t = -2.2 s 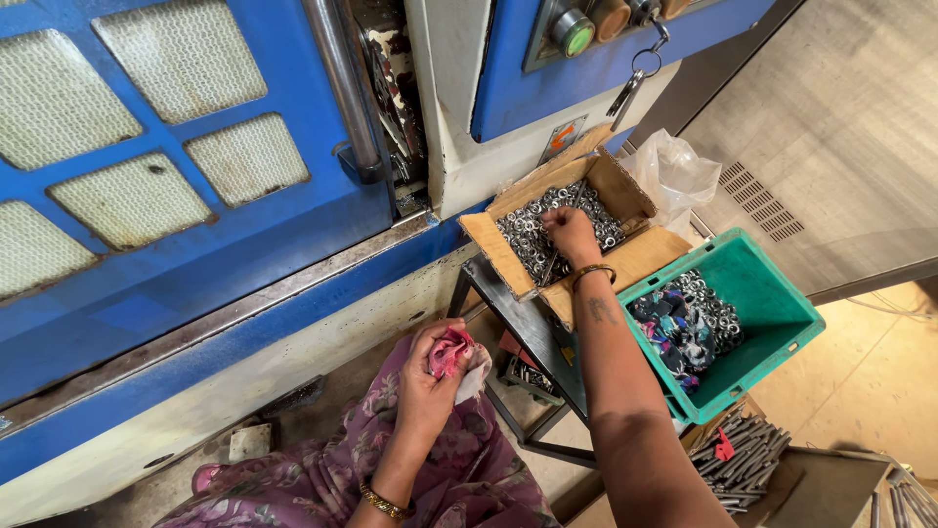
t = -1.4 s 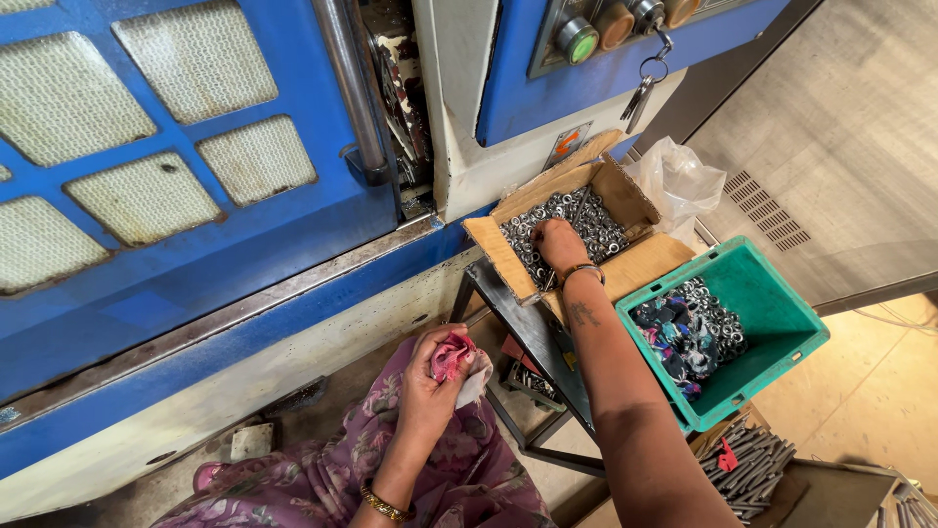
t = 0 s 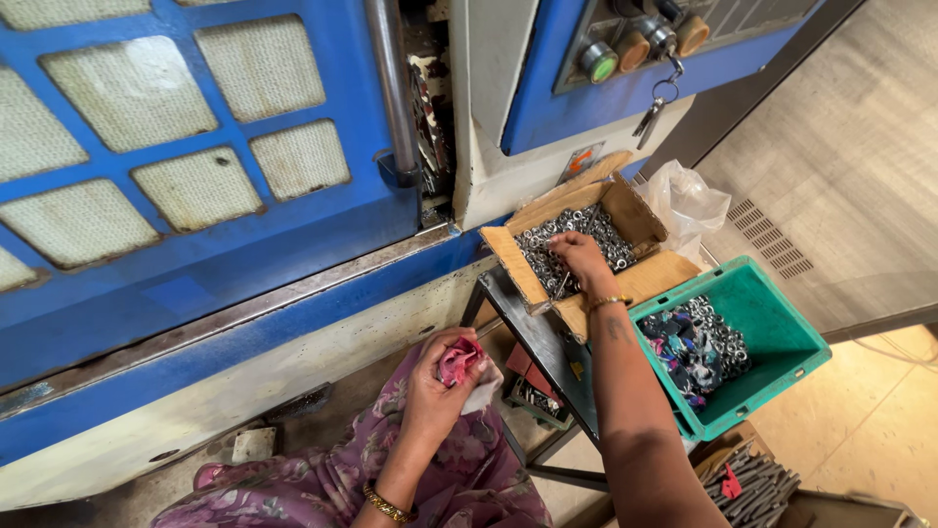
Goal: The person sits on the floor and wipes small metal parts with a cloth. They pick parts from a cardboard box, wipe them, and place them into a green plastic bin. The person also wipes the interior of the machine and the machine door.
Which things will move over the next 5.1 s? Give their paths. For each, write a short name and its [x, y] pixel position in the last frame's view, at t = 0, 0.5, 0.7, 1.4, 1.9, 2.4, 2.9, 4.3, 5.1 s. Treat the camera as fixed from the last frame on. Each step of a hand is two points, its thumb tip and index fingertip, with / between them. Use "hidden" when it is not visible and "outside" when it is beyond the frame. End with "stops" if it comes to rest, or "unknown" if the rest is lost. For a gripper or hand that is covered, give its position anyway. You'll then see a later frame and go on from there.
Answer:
pink and white cloth: [463, 364] [428, 359] [401, 369] [341, 400] [294, 413] [292, 412] [281, 414] [298, 415] [304, 413]
small metal ring: hidden [483, 298] [444, 324] [358, 368] [307, 387] [309, 383] [298, 383] [327, 376] [329, 376]
left hand: [482, 363]/[472, 338] [447, 347]/[439, 327] [424, 358]/[414, 327] [366, 386]/[356, 355] [314, 398]/[314, 369] [312, 401]/[311, 374] [308, 401]/[295, 372] [325, 398]/[315, 376] [328, 403]/[319, 384]
right hand: [548, 242]/[549, 241] [491, 298]/[485, 290] [451, 332]/[447, 319] [376, 377]/[358, 359] [315, 396]/[297, 388] [325, 388]/[314, 378] [321, 372]/[293, 344] [341, 377]/[333, 368] [339, 386]/[325, 362]

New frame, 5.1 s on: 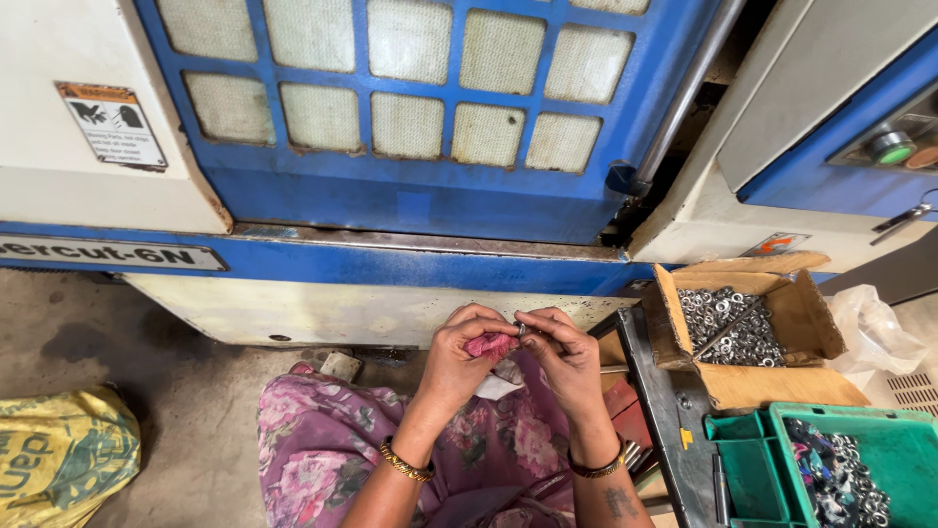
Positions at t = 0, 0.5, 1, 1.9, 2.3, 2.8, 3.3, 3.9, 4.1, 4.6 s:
pink and white cloth: [491, 348] [546, 325] [593, 213] [658, 184] stops
small metal ring: [520, 327] [580, 295] [671, 215] hidden hidden hidden hidden hidden hidden hidden
left hand: [510, 349]/[516, 329] [561, 326]/[574, 296] [610, 221]/[602, 158] [666, 174]/[648, 138] [664, 174]/[648, 141] [664, 173]/[648, 144] [662, 171]/[649, 143] [658, 174]/[649, 144] stops
right hand: [522, 340]/[519, 315] [580, 303]/[578, 284] [666, 223]/[678, 195] [760, 88]/[775, 60] [762, 89]/[773, 64] [768, 88]/[772, 61] [765, 90]/[773, 64] [772, 89]/[783, 66] [772, 90]/[783, 67] unknown

